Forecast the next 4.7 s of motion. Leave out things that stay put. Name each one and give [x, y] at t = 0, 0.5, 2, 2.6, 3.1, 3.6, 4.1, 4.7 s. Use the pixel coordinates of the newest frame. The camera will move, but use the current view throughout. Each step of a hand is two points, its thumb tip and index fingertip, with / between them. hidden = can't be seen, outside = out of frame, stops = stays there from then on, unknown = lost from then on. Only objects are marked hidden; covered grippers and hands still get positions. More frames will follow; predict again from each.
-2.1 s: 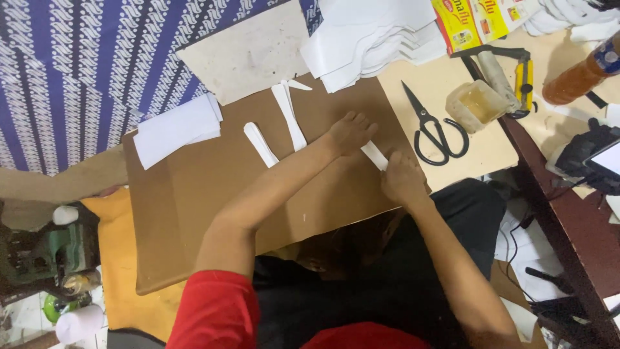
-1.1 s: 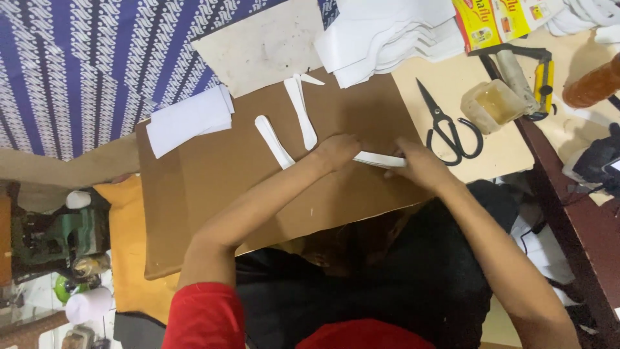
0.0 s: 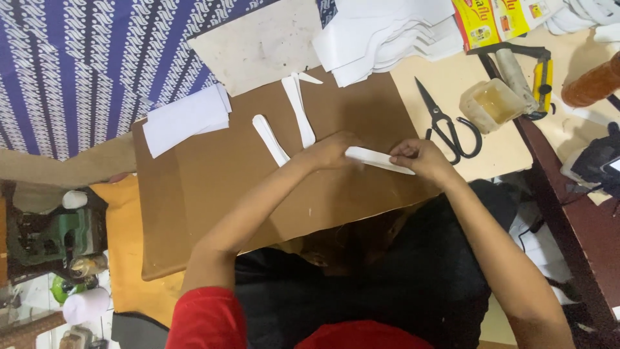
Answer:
bundle of white strips: [378, 159] [359, 165] [339, 171] [345, 168] [352, 165] stops
left hand: [360, 158]/[364, 150] [339, 176]/[344, 164] [306, 181]/[299, 172] [321, 184]/[298, 167] [315, 183]/[319, 166] [316, 188]/[314, 164] [313, 187]/[311, 170] [323, 193]/[321, 167]
right hand: [390, 162]/[392, 154] [387, 166]/[377, 157] [366, 154]/[373, 142] [368, 157]/[371, 138] [385, 159]/[380, 154] [387, 164]/[374, 137] [389, 158]/[382, 147] [382, 170]/[375, 151]

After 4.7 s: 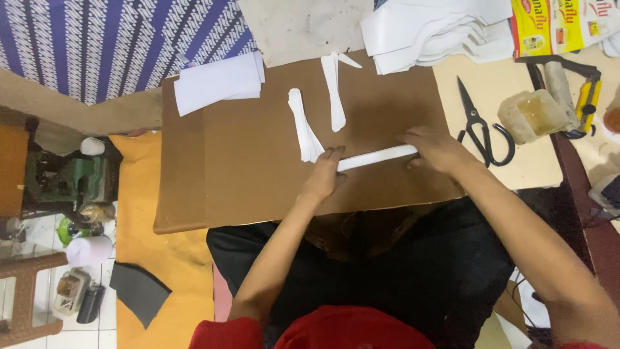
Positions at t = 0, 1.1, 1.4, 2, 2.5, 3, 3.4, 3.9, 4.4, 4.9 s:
bundle of white strips: [304, 127] [297, 116] [288, 125] [345, 125] [396, 101] [399, 108] [379, 133] [375, 154] stops
left hand: [344, 178]/[346, 153] [275, 138]/[295, 134] [283, 133]/[294, 137] [337, 141]/[329, 107] [373, 111]/[376, 94] [366, 117]/[367, 106] [347, 131]/[343, 131] [348, 156]/[339, 157] [344, 143]/[339, 147] [345, 155]/[349, 149]
right hand: [408, 165]/[405, 145] [301, 143]/[310, 129] [300, 139]/[303, 136] [365, 119]/[356, 109] [419, 108]/[405, 96] [421, 110]/[416, 101] [412, 129]/[410, 118] [404, 146]/[405, 138] [397, 136]/[399, 132] [403, 139]/[396, 139]

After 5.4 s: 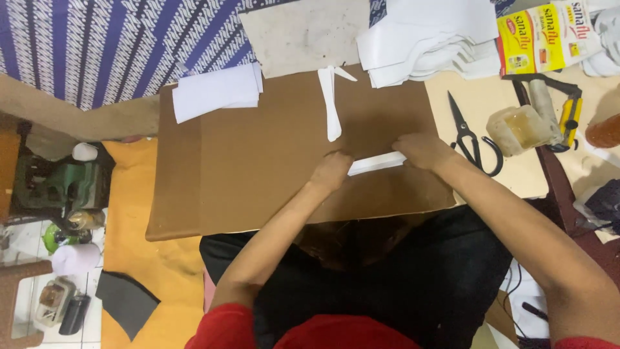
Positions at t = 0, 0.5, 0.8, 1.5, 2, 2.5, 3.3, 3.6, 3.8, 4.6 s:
bundle of white strips: [330, 104] [330, 104] [330, 104] [320, 100] [342, 125] [349, 132] [357, 136] [357, 133] [356, 127] [362, 160]
left hand: [345, 175]/[347, 169] [343, 175]/[341, 169] [347, 169]/[338, 145] [325, 106]/[331, 119] [328, 139]/[329, 115] [327, 142]/[323, 131] [336, 147]/[330, 128] [336, 141]/[332, 130] [331, 128]/[330, 127] [337, 163]/[329, 162]
right hand: [406, 164]/[398, 156] [399, 170]/[403, 164] [382, 170]/[382, 131] [330, 120]/[335, 113] [359, 128]/[353, 118] [376, 134]/[372, 122] [382, 140]/[374, 124] [379, 133]/[375, 122] [384, 123]/[382, 117] [395, 156]/[395, 149]

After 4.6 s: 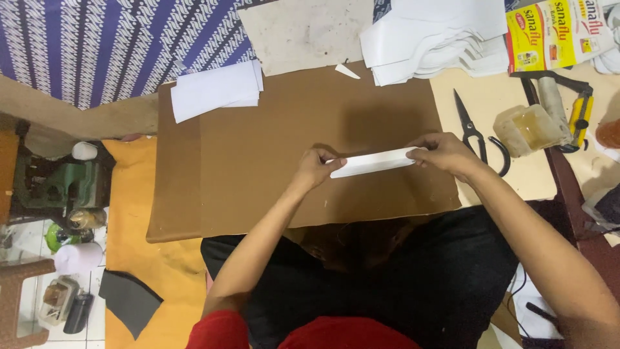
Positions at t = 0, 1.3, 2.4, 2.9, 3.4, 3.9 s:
bundle of white strips: [373, 169] [374, 178] [367, 164] [359, 164] [386, 163] [362, 164]
bundle of white strips: [374, 160] [375, 172] [367, 151] [359, 152] [385, 150] [363, 153]
left hand: [347, 163]/[338, 161] [352, 187]/[354, 170] [346, 182]/[342, 140] [355, 176]/[351, 139] [347, 174]/[348, 151] [350, 179]/[349, 141]
right hand: [410, 156]/[409, 148] [410, 172]/[395, 161] [390, 175]/[384, 136] [351, 184]/[359, 134] [325, 176]/[337, 135] [371, 177]/[370, 136]

